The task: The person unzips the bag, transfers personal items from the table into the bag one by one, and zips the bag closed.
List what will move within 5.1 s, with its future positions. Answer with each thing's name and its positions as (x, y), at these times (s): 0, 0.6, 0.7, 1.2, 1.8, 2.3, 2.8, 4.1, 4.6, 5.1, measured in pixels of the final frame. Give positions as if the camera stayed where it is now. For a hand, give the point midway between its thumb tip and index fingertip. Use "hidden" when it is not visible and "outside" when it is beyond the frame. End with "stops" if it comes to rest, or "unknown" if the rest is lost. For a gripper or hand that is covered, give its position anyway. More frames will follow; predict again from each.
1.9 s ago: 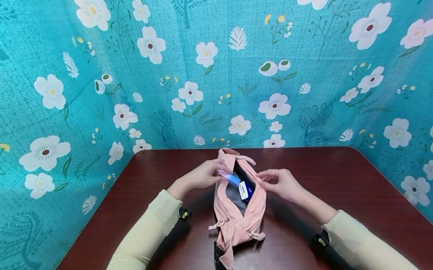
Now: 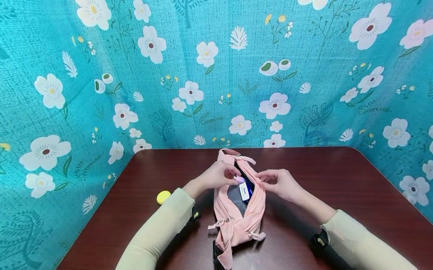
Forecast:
small round yellow container: (164, 197) (164, 197) (164, 197) (164, 197) (164, 197) (164, 197) (163, 198) (178, 189) (202, 179) (219, 173)
left hand: (243, 180) (238, 180) (236, 180) (217, 188) (192, 194) (174, 197) (169, 198) (183, 190) (208, 180) (224, 174)

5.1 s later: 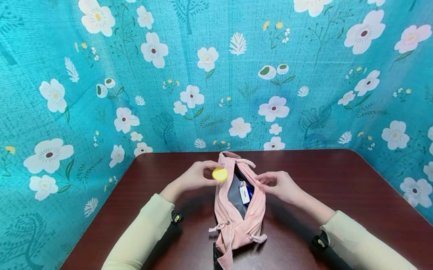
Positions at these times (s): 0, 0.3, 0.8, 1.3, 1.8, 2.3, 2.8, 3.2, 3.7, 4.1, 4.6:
small round yellow container: (220, 174) (225, 173) (233, 177) (238, 178) (239, 179) (244, 181) stops
left hand: (225, 176) (230, 175) (238, 178) (243, 179) (244, 179) (239, 177) (233, 162) stops
right hand: (260, 183) (260, 183) (259, 183) (260, 184) (260, 184) (259, 184) (260, 184) (260, 184) (260, 185) (261, 183) (254, 164)

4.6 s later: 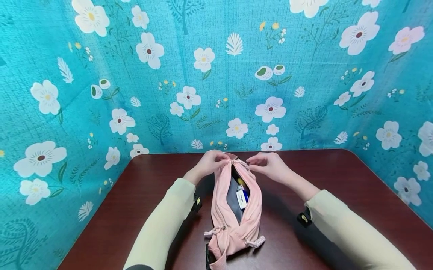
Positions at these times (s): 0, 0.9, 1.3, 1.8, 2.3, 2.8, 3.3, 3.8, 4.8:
right hand: (251, 165) (239, 163) (239, 163) unknown

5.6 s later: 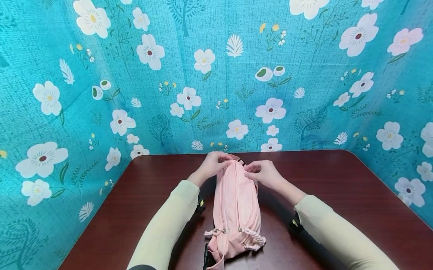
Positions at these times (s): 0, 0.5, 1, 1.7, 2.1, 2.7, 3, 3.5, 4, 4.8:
left hand: (235, 162) (229, 177) (232, 224) (234, 241) (227, 239) (221, 237) (221, 237) (221, 236) (220, 234) (214, 217)
right hand: (248, 173) (249, 174) (250, 174) (251, 174) (254, 176) (253, 170) (247, 166) (246, 166) (251, 168) (270, 175)

